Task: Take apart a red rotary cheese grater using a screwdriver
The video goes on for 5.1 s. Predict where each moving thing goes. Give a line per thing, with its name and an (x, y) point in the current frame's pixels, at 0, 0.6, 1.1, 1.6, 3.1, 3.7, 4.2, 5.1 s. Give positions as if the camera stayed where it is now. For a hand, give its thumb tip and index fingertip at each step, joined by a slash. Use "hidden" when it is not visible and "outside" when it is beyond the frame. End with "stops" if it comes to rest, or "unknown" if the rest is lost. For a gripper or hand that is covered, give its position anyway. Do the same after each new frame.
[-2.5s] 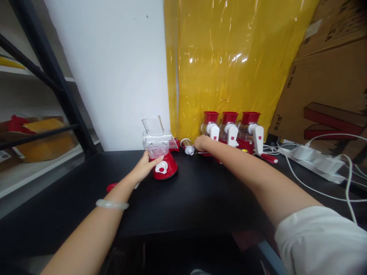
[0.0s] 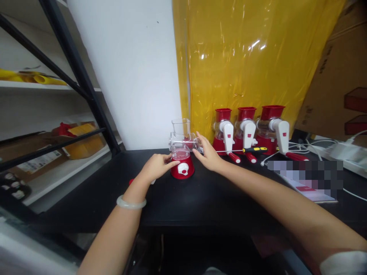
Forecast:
left hand: (179, 163)/(178, 159) (180, 162)/(171, 166) (179, 162)/(172, 167) (179, 162)/(172, 167) (180, 163)/(174, 156) (180, 163)/(174, 156) (180, 163)/(174, 155) (181, 160)/(176, 158)
right hand: (192, 150)/(193, 132) (174, 139)/(186, 115) (176, 141)/(183, 118) (179, 141)/(182, 118) unknown

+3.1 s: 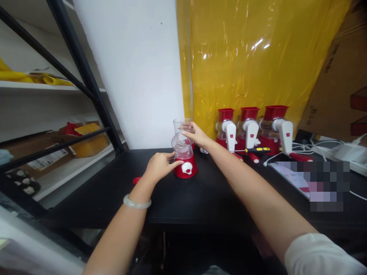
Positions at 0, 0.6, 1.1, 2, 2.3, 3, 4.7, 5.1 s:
clear plastic grater housing: hidden (183, 141) (184, 140) (188, 140) (191, 141) hidden (194, 139) (192, 142)
left hand: (183, 162)/(177, 154) (183, 161)/(177, 154) (183, 161)/(177, 153) (184, 159)/(179, 156) (185, 158)/(181, 155) (201, 162)/(198, 140) (195, 140)/(190, 132) (182, 162)/(185, 145)

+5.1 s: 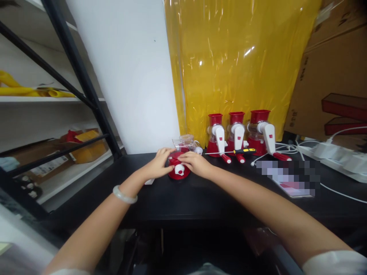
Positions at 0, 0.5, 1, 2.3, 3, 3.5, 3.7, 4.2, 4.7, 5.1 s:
red grater base with white knob: (179, 167) (178, 166) (177, 165) (146, 153) (146, 153) (145, 154) (148, 155) (157, 150) stops
left hand: (175, 164)/(178, 149) (176, 174)/(175, 152) (179, 177)/(173, 155) (155, 156)/(138, 149) (154, 156)/(137, 150) (153, 156)/(136, 150) (156, 158)/(141, 150) (164, 155)/(149, 145) (160, 157)/(146, 142) (157, 155)/(148, 145)
right hand: (180, 163)/(176, 164) (178, 160)/(177, 164) (187, 154)/(185, 156) (190, 133)/(189, 131) (189, 134)/(188, 134) unknown

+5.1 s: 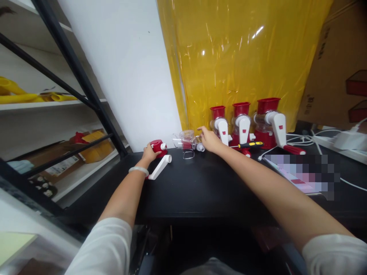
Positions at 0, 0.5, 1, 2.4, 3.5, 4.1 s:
white crank handle with red grip: (159, 168) (159, 168) (162, 166) (181, 154) stops
black and yellow screwdriver: (244, 145) (244, 145) (244, 145) (241, 135) (226, 143) (226, 144)
left hand: (161, 152)/(151, 143) (160, 151)/(146, 142) (168, 161)/(163, 159) (185, 148)/(183, 144) (181, 148)/(178, 141) (183, 149)/(181, 143)
right hand: (202, 136)/(197, 130) (201, 136)/(195, 132) (229, 130)/(220, 127) (246, 139)/(242, 134) (225, 144)/(226, 142) (225, 145)/(229, 143)

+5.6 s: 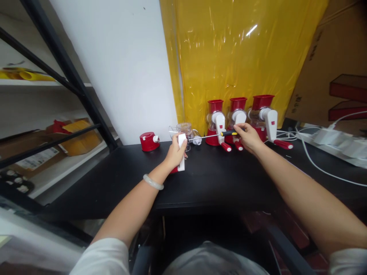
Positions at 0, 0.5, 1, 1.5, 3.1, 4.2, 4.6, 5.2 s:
white crank handle with red grip: (181, 154) (178, 148) (180, 151) (181, 151) (181, 153) (183, 154) (184, 144) (181, 156)
left hand: (187, 140)/(183, 135) (183, 129)/(179, 127) (185, 135)/(183, 133) (186, 132)/(184, 134) (185, 132)/(184, 137) (187, 133)/(186, 138) (190, 140)/(186, 132) (187, 134)/(187, 141)
right hand: (232, 125)/(235, 128) (233, 114)/(231, 123) (229, 123)/(230, 129) (231, 124)/(233, 121) unknown

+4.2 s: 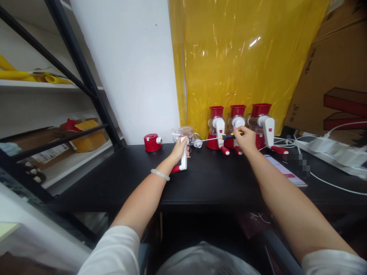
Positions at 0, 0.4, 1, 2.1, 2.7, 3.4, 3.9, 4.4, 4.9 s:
white crank handle with red grip: (183, 155) (185, 145) (182, 156) (182, 153) (181, 149) (184, 146) (183, 149) (181, 149) (183, 145)

